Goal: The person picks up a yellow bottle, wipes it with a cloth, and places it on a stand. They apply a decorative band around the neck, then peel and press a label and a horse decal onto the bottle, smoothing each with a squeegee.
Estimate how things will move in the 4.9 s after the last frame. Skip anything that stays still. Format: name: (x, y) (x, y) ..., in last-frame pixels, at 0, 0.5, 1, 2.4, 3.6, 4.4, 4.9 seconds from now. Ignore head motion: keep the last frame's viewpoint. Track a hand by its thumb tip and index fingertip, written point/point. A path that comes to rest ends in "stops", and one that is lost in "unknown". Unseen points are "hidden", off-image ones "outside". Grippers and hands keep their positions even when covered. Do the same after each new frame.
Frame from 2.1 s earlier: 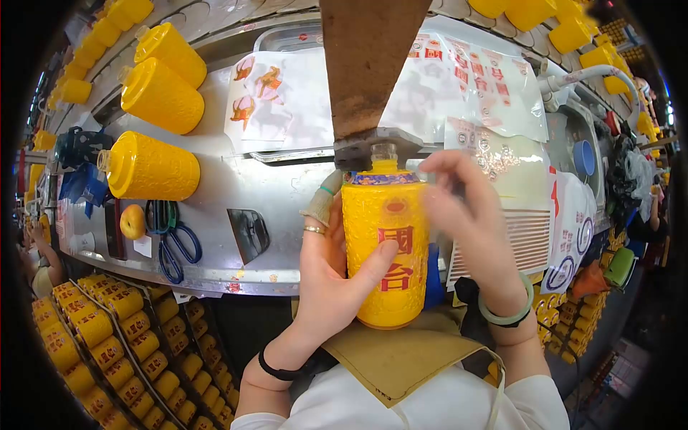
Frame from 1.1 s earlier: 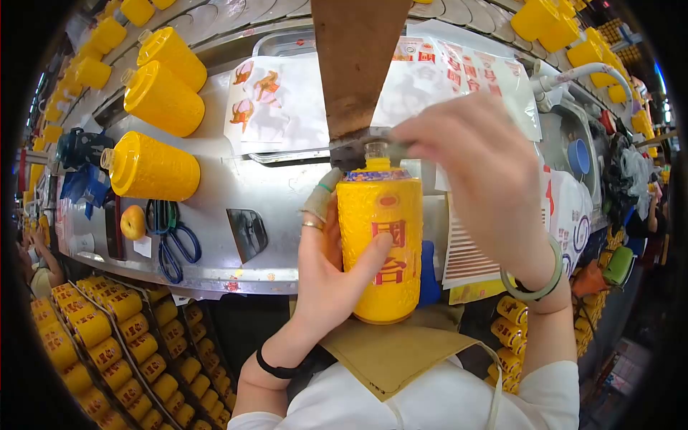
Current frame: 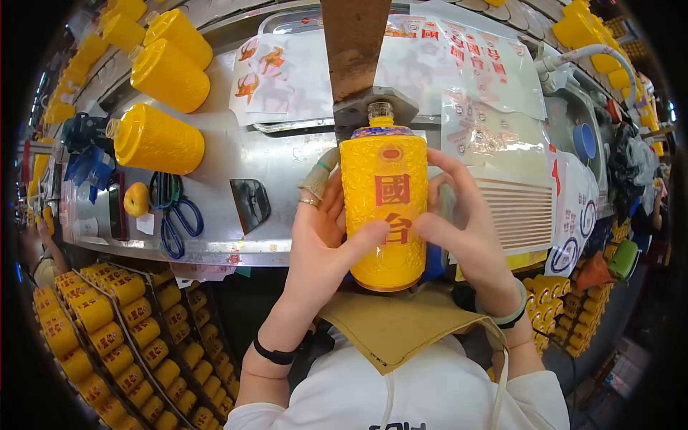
yellow bottle with red characters: (385, 206) (384, 208) (396, 205) (388, 221) (387, 197) stops
green and black squeegee: (445, 204) (416, 202) (392, 296) (355, 193) (475, 163) (368, 114) (393, 140)
left hand: (387, 225)/(344, 152) (364, 225)/(331, 155) (383, 211)/(350, 152) (294, 198)/(332, 159) (397, 236)/(394, 174) (258, 188)/(309, 132) (260, 188)/(315, 145)
right hand: (413, 219)/(423, 155) (434, 256)/(412, 244) (440, 289)/(435, 279) (381, 215)/(368, 192) (486, 157)/(491, 132) (392, 163)/(366, 116) (420, 169)/(408, 154)

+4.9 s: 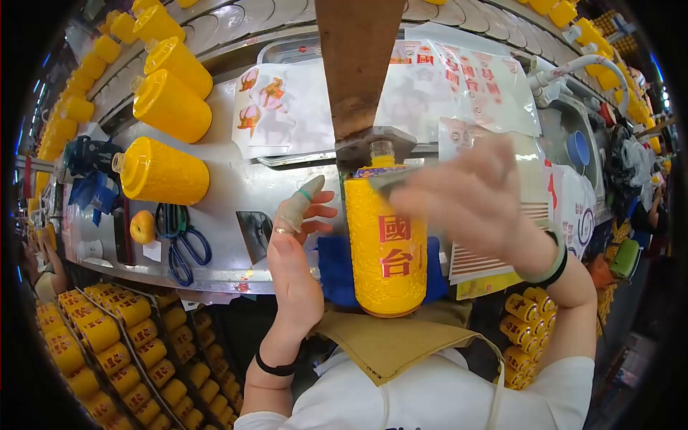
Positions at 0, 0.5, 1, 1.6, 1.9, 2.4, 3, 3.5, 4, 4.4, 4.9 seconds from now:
yellow bottle with red characters: (387, 239) (392, 242) (390, 240) (386, 239) (385, 242) (396, 243) (392, 239) (389, 238) (409, 244) (404, 242) (396, 241)
green and black squeegee: (393, 183) (451, 187) (447, 215) (441, 182) (371, 241) (436, 219) (466, 221) (446, 255) (452, 222) (448, 232) (449, 235)
left hand: (273, 233)/(320, 185) (373, 224)/(346, 169) (380, 217)/(351, 164) (341, 206)/(341, 168) (283, 218)/(317, 173) (301, 263)/(322, 196) (434, 323)/(417, 260) (411, 305)/(406, 275) (374, 267)/(335, 206) (376, 251)/(344, 195) (353, 244)/(341, 201)
right hand: (419, 208)/(407, 198) (457, 179)/(455, 153) (403, 221)/(422, 198) (427, 197)/(433, 160) (412, 217)/(372, 179) (442, 233)/(442, 214) (470, 226)/(476, 204) (457, 247)/(459, 239) (444, 231)/(441, 208) (416, 250)/(420, 219) (449, 237)/(445, 195)

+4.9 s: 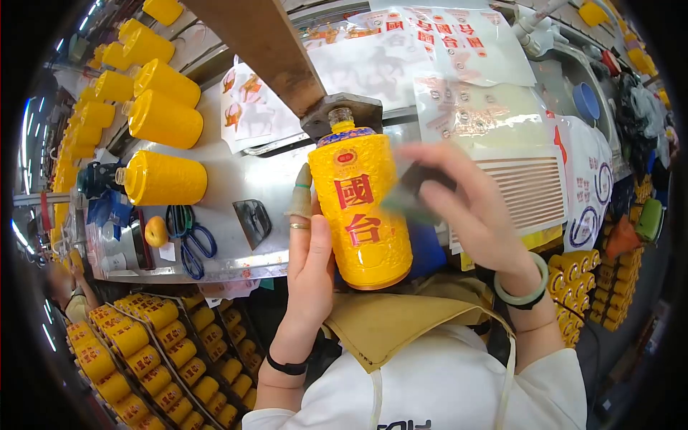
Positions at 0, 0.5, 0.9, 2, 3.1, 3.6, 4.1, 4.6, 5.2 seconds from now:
yellow bottle with red characters: (360, 206) (347, 211) (348, 206) (370, 210) (371, 206) (370, 206) (376, 202) (372, 204) (349, 232)
green and black squeegee: (417, 193) (314, 241) (424, 186) (542, 123) (571, 91) hidden hidden hidden (427, 302)
small clear decal with round emblem: hidden hidden hidden hidden (551, 107) (556, 92) (531, 78) (555, 92) (504, 144)
left hand: (318, 214)/(312, 175) (248, 223)/(279, 174) (236, 226)/(273, 177) (259, 215)/(294, 171) (263, 209)/(298, 173) (260, 210)/(295, 175) (263, 198)/(298, 165) (268, 198)/(299, 166) (273, 280)/(297, 199)
right hand: (420, 196)/(404, 150) (349, 236)/(333, 217) (367, 287)/(340, 281) (543, 125)/(531, 108) (558, 91)/(557, 89) (557, 66)/(557, 64) (539, 85)/(539, 83) (554, 76)/(556, 78) (399, 299)/(380, 294)

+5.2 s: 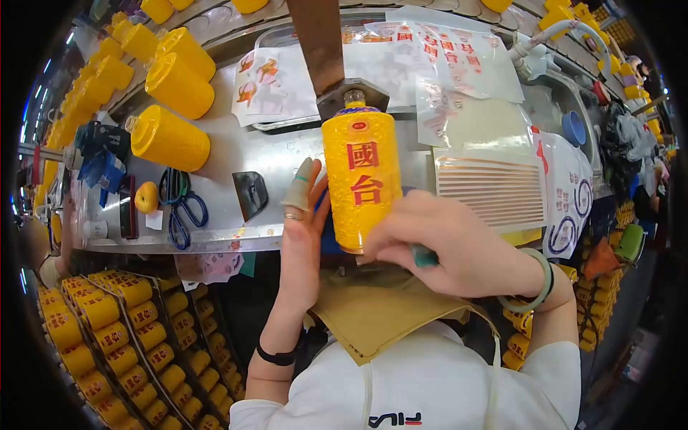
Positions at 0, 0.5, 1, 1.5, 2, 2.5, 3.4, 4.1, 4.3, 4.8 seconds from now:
green and black squeegee: (425, 256) (432, 211) (433, 211) (425, 213) (427, 211) (426, 212) (413, 175) (429, 205) (427, 226) (429, 242)
small clear decal with round emblem: (491, 144) (370, 218) stops
left hand: (284, 219)/(308, 161) (363, 235)/(324, 166) (367, 241)/(327, 168) (378, 241)/(327, 171) (377, 241)/(326, 173) (375, 241)/(326, 174) (376, 238)/(329, 175) (383, 237)/(329, 172) (385, 236)/(332, 173) (383, 240)/(325, 174)
right hand: (398, 255)/(383, 245) (399, 217)/(404, 183) (393, 212)/(405, 193) (379, 218)/(400, 197) (383, 215)/(401, 196) (378, 218)/(401, 196) (425, 181)/(415, 151) (435, 192)/(433, 170) (434, 213)/(434, 194) (433, 234)/(433, 219)

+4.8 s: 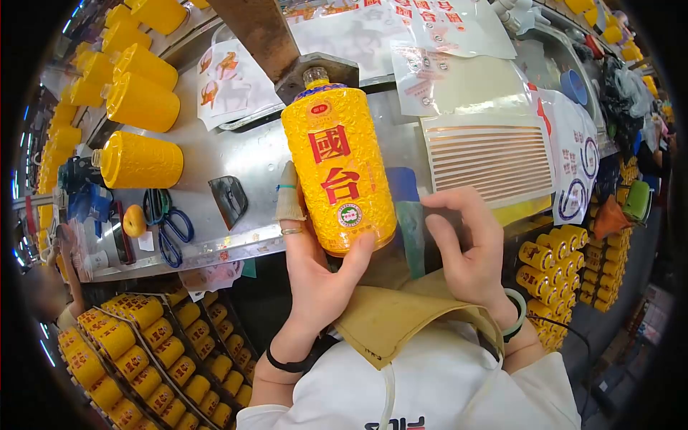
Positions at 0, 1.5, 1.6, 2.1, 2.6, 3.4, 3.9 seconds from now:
green and black squeegee: (425, 234) (430, 231) (427, 232) (427, 228) (437, 193) (387, 207) (378, 277)
left hand: (369, 238)/(294, 171) (364, 244)/(293, 162) (371, 224)/(298, 156) (389, 220)/(316, 158) (373, 248)/(294, 183) (361, 241)/(284, 189) (350, 245)/(282, 185)
right hand: (428, 224)/(426, 207) (443, 210)/(428, 200) (441, 209)/(425, 198) (442, 205)/(427, 191) (442, 207)/(446, 175) (404, 268)/(387, 251) (399, 303)/(381, 300)

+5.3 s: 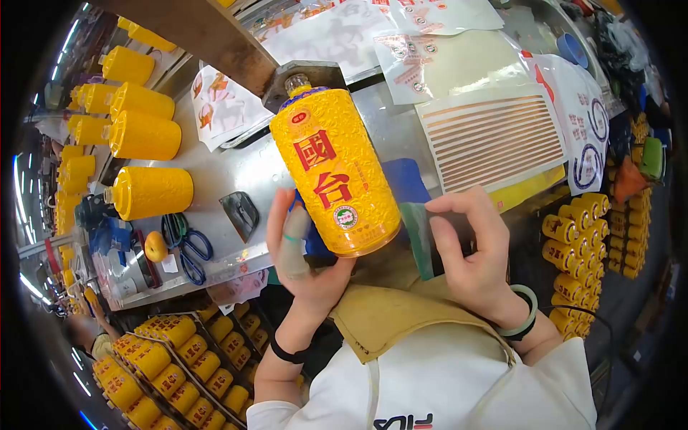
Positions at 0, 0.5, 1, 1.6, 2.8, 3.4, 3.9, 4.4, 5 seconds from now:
green and black squeegee: (428, 239) (419, 254) (403, 268) (415, 251) (279, 139) (357, 242) (340, 241) (385, 225) (430, 233)
small clear decal with round emblem: (345, 218) (384, 199) (385, 197) (356, 215) (360, 212) (342, 220) stops
left hand: (355, 235)/(327, 214) (373, 235)/(299, 191) (375, 236)/(299, 190) (355, 239)/(297, 196) (372, 234)/(275, 183) (364, 234)/(287, 180) (367, 232)/(266, 185) (361, 233)/(284, 180) (358, 239)/(362, 237)
right hand: (432, 228)/(428, 212) (424, 240)/(420, 226) (410, 250)/(404, 240) (426, 234)/(422, 221) (334, 169)/(299, 161) (384, 242)/(368, 259) (376, 238)/(347, 243) (410, 266)/(390, 275) (435, 232)/(451, 202)

